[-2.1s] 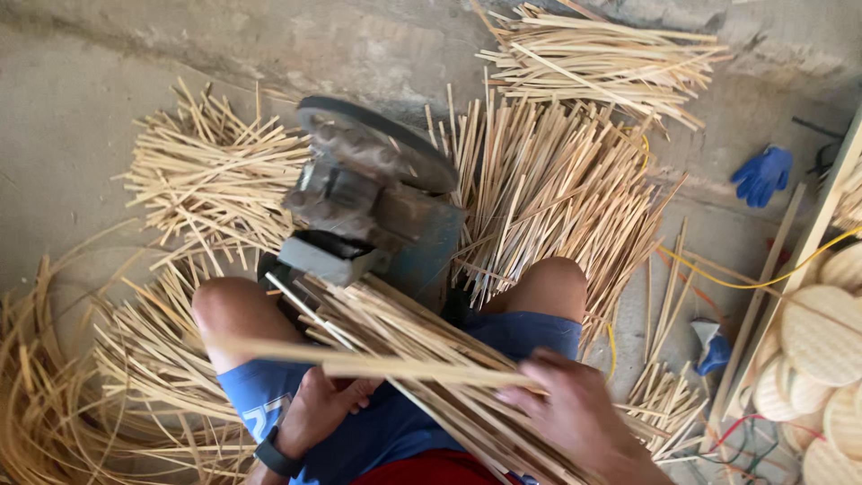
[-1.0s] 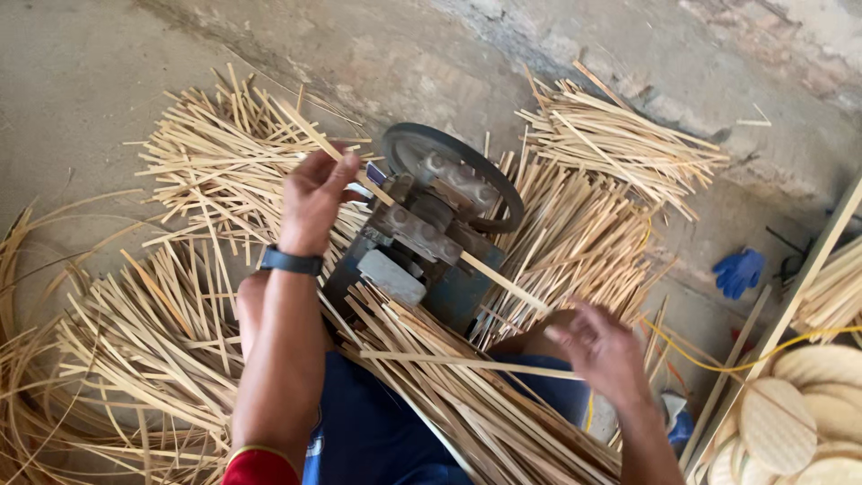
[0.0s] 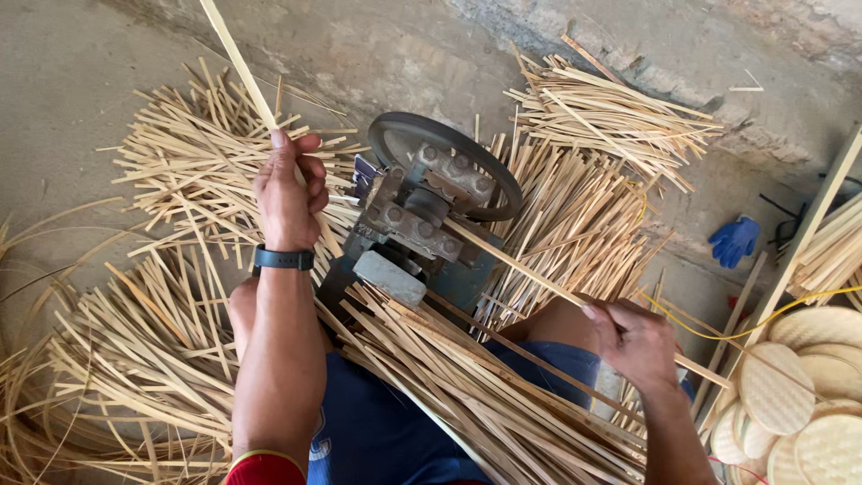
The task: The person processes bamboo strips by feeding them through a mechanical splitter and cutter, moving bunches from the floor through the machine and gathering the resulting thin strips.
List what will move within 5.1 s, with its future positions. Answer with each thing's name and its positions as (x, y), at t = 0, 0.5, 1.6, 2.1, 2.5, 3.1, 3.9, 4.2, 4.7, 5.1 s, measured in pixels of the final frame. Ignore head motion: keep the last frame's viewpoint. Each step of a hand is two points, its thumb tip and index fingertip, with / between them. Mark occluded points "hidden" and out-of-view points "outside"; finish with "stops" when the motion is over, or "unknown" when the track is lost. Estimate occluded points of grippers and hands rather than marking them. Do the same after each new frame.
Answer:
bunch of thin bamboo strips: (253, 88) (267, 96) (270, 110) (273, 108) (197, 130) (279, 123) (203, 133) (275, 139) (223, 139) (257, 142)
bamboo strip: (586, 304) (440, 234) hidden hidden hidden hidden hidden hidden hidden hidden
bamboo strip: hidden hidden (478, 253) (257, 117) hidden hidden hidden hidden hidden hidden
bamboo strip: hidden hidden hidden hidden (569, 345) (415, 219) hidden hidden hidden hidden
bamboo strip: hidden hidden hidden hidden hidden hidden (595, 317) (408, 212) (266, 146) hidden
bamboo strip: hidden hidden hidden hidden hidden hidden hidden hidden (567, 357) (603, 336)
left hand: (277, 134)/(314, 144) (333, 152)/(332, 153) (331, 151)/(331, 144) (312, 139)/(333, 147) (233, 135)/(266, 134) (340, 156)/(342, 157) (240, 133)/(275, 150) (327, 147)/(336, 158) (253, 130)/(288, 144) (285, 134)/(311, 149)
right hand: (589, 307)/(599, 328) (548, 296)/(552, 292) (531, 286)/(532, 277) (516, 381)/(515, 372) (563, 341)/(558, 335) (521, 284)/(521, 282) (505, 278)/(503, 274) (513, 286)/(520, 274) (529, 345)/(523, 337) (557, 307)/(552, 304)

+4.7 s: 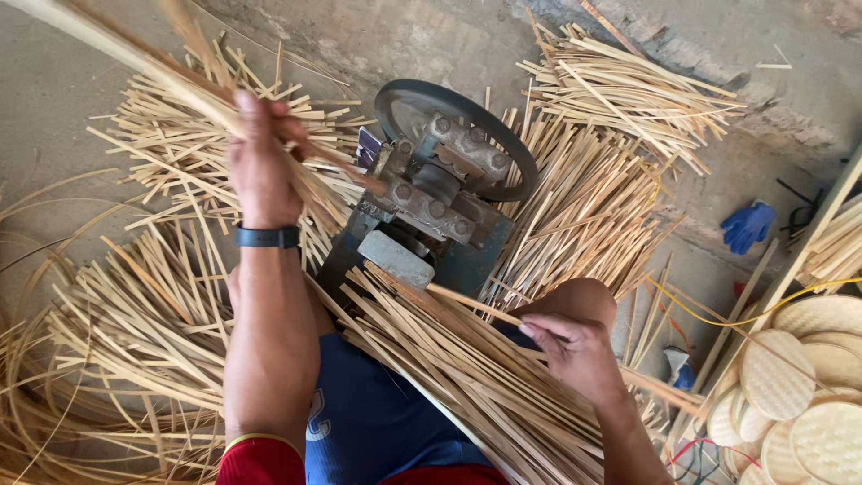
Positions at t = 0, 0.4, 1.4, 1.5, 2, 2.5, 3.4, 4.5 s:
bunch of thin bamboo strips: (209, 105) (246, 110) (205, 98) (206, 102) (275, 110) (174, 106) (255, 97) (229, 81)
bamboo strip: (566, 342) (603, 322) hidden hidden hidden hidden hidden hidden
bamboo strip: hidden hidden (585, 308) (597, 311) (392, 182) (217, 124) hidden hidden
bamboo strip: hidden hidden hidden hidden hidden (593, 319) (269, 101) hidden
left hand: (241, 96)/(279, 113) (276, 102)/(304, 120) (267, 104)/(287, 110) (248, 99)/(274, 107) (343, 133)/(319, 152) (230, 111)/(242, 113) (323, 117)/(310, 122) (282, 98)/(288, 119)
right hand: (527, 330)/(522, 322) (557, 292)/(552, 289) (574, 306)/(571, 300) (574, 301)/(573, 298) (527, 290)/(530, 280) (573, 312)/(573, 307) (488, 339)/(489, 332) (582, 297)/(589, 283)

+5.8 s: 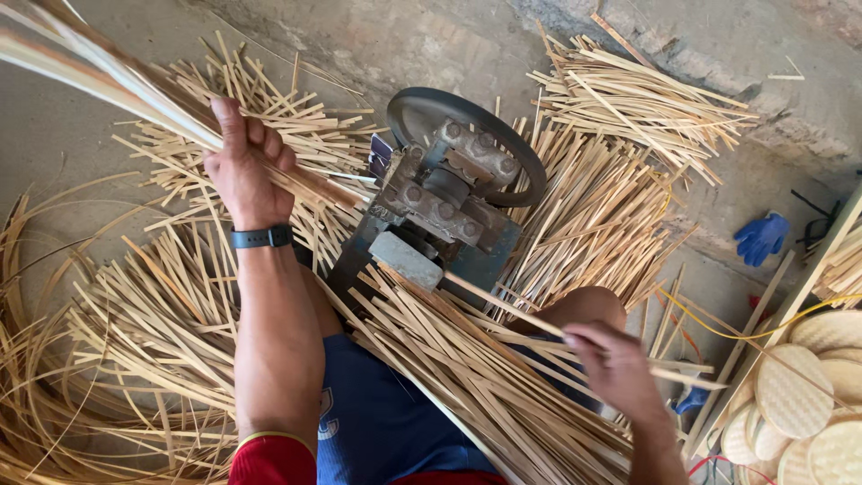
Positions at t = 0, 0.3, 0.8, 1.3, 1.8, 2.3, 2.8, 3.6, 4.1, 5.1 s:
bunch of thin bamboo strips: (182, 115) (253, 105) (286, 112) (296, 108) (205, 100) (282, 109) (221, 107) (304, 114) (221, 98) (279, 107)
bamboo strip: (582, 341) (622, 314) (626, 314) (300, 103) hidden hidden hidden hidden hidden hidden
bamboo strip: hidden hidden hidden hidden (623, 328) (396, 180) hidden hidden hidden hidden
bamboo strip: hidden hidden hidden hidden hidden hidden hidden hidden (595, 355) (264, 94)
left hand: (219, 102)/(243, 125) (299, 109)/(309, 134) (343, 136)/(333, 125) (336, 117)/(346, 131) (245, 102)/(273, 118) (331, 119)/(339, 137) (253, 105)/(285, 117) (360, 149)/(342, 140) (279, 112)/(272, 112) (321, 111)/(329, 121)
right hand: (569, 342)/(562, 332) (580, 297)/(584, 288) (565, 290)/(571, 281) (530, 346)/(530, 329) (608, 322)/(610, 312) (536, 301)/(544, 282) (610, 324)/(613, 313) (521, 356)/(520, 350) (566, 351)/(559, 339) (503, 364)/(499, 348)

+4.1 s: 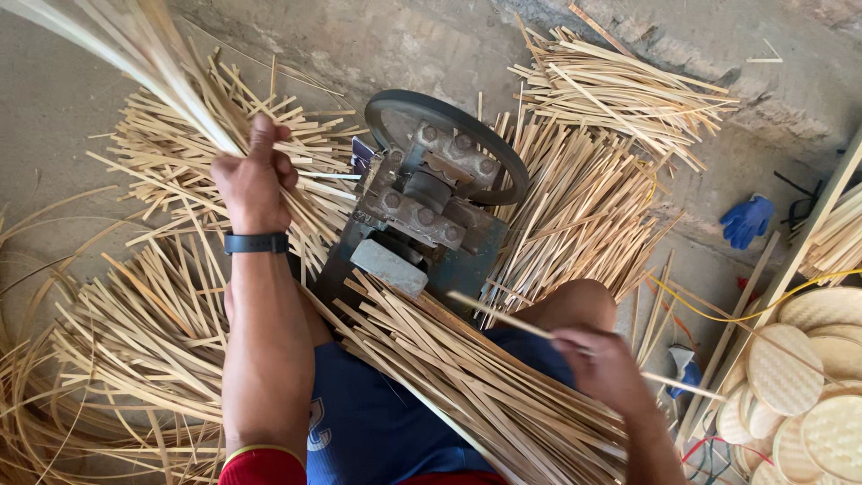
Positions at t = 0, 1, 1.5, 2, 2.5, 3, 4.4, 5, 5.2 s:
bunch of thin bamboo strips: (202, 108) (260, 115) (224, 113) (221, 112) (283, 120) (217, 112) (213, 112) (246, 107) (265, 106)
bamboo strip: (586, 350) (245, 102) (211, 105) hidden hidden hidden hidden hidden hidden
bamboo strip: hidden hidden (554, 336) (591, 303) (276, 116) (231, 121) hidden hidden hidden
bamboo strip: hidden hidden hidden hidden (503, 344) (597, 326) hidden hidden hidden
bamboo strip: hidden hidden hidden hidden hidden hidden (582, 335) (614, 315) (525, 263)
left hand: (261, 119)/(255, 120) (303, 118)/(312, 128) (256, 112)/(274, 123) (269, 118)/(277, 130) (328, 143)/(300, 147) (262, 123)/(257, 137) (258, 114)/(275, 135) (300, 122)/(301, 127) (327, 135)/(317, 132)
right hand: (558, 348)/(551, 336) (496, 363)/(492, 348) (546, 340)/(542, 333) (553, 285)/(559, 281) (500, 349)/(502, 339) (576, 327)/(576, 319) (574, 336)/(570, 327) (558, 295)/(561, 287) (527, 276)/(530, 265)

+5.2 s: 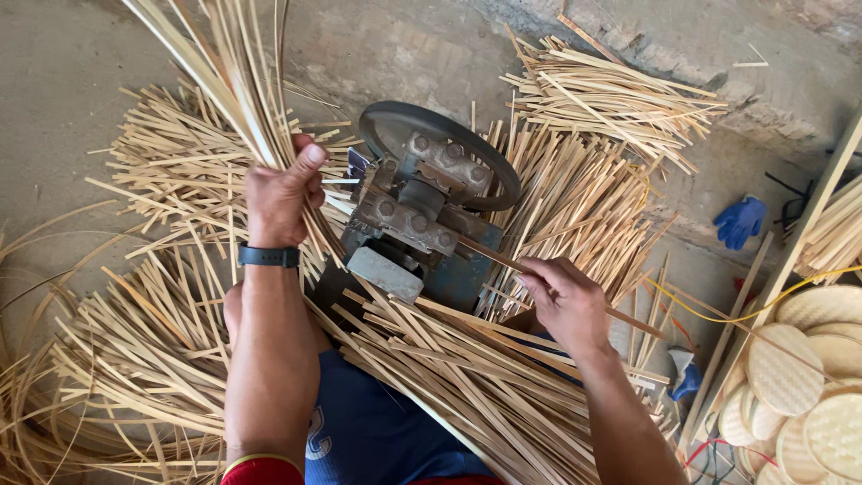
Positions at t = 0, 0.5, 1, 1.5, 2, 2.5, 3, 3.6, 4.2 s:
bunch of thin bamboo strips: (259, 119) (261, 117) (220, 125) (259, 117) (136, 149) (366, 180) (243, 145) (287, 132) (196, 131)
bamboo strip: (519, 267) (224, 112) hidden hidden hidden hidden hidden hidden hidden
bamboo strip: hidden (553, 334) (591, 312) (337, 165) hidden hidden hidden hidden hidden
bamboo strip: hidden hidden hidden hidden hidden (664, 209) (610, 312) (264, 122) hidden
left hand: (320, 146)/(310, 143) (304, 133)/(315, 144) (268, 131)/(278, 155) (306, 132)/(315, 140) (233, 189)/(242, 197) (401, 254)/(410, 252) (310, 171)/(309, 183) (330, 148)/(337, 156) (250, 137)/(265, 155)
right hand: (521, 279)/(524, 268) (546, 338)/(542, 334) (559, 297)/(554, 288) (533, 289)/(534, 284) (491, 297)/(488, 272) (613, 278)/(616, 265) (588, 305)/(595, 301) (512, 355)/(512, 347) (589, 331)/(587, 320)

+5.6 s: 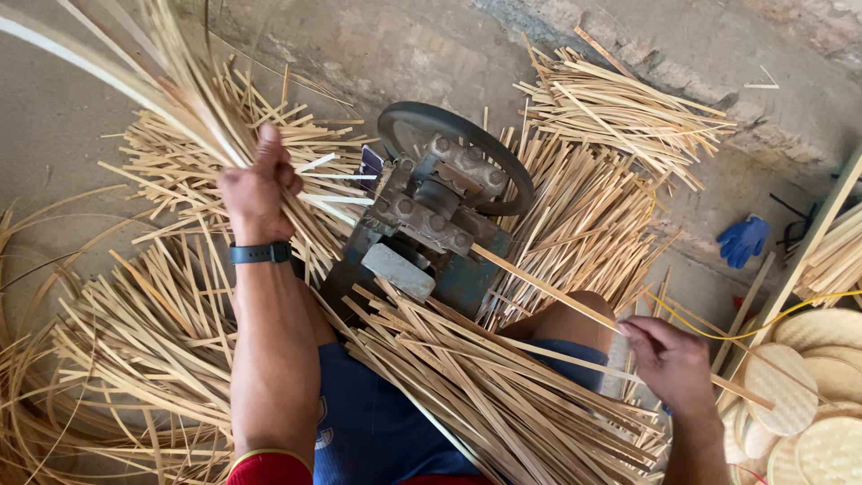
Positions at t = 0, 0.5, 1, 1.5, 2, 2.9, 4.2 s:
bunch of thin bamboo strips: (213, 124) (278, 128) (181, 121) (240, 119) (266, 136) (210, 115) (266, 118)
bamboo strip: (620, 327) (445, 232) hidden hidden hidden hidden hidden
bamboo strip: hidden hidden (569, 344) (602, 315) (459, 239) hidden hidden
left hand: (271, 126)/(277, 147) (340, 156)/(321, 172) (269, 143)/(233, 133) (308, 139)/(299, 146) (333, 157)/(310, 164) (280, 131)/(274, 130) (317, 142)/(314, 149)
right hand: (627, 328)/(625, 319) (548, 306)/(547, 299) (560, 345)/(557, 335) (580, 304)/(578, 298) (543, 298)/(551, 284) (590, 315)/(589, 308) (539, 297)/(554, 275)

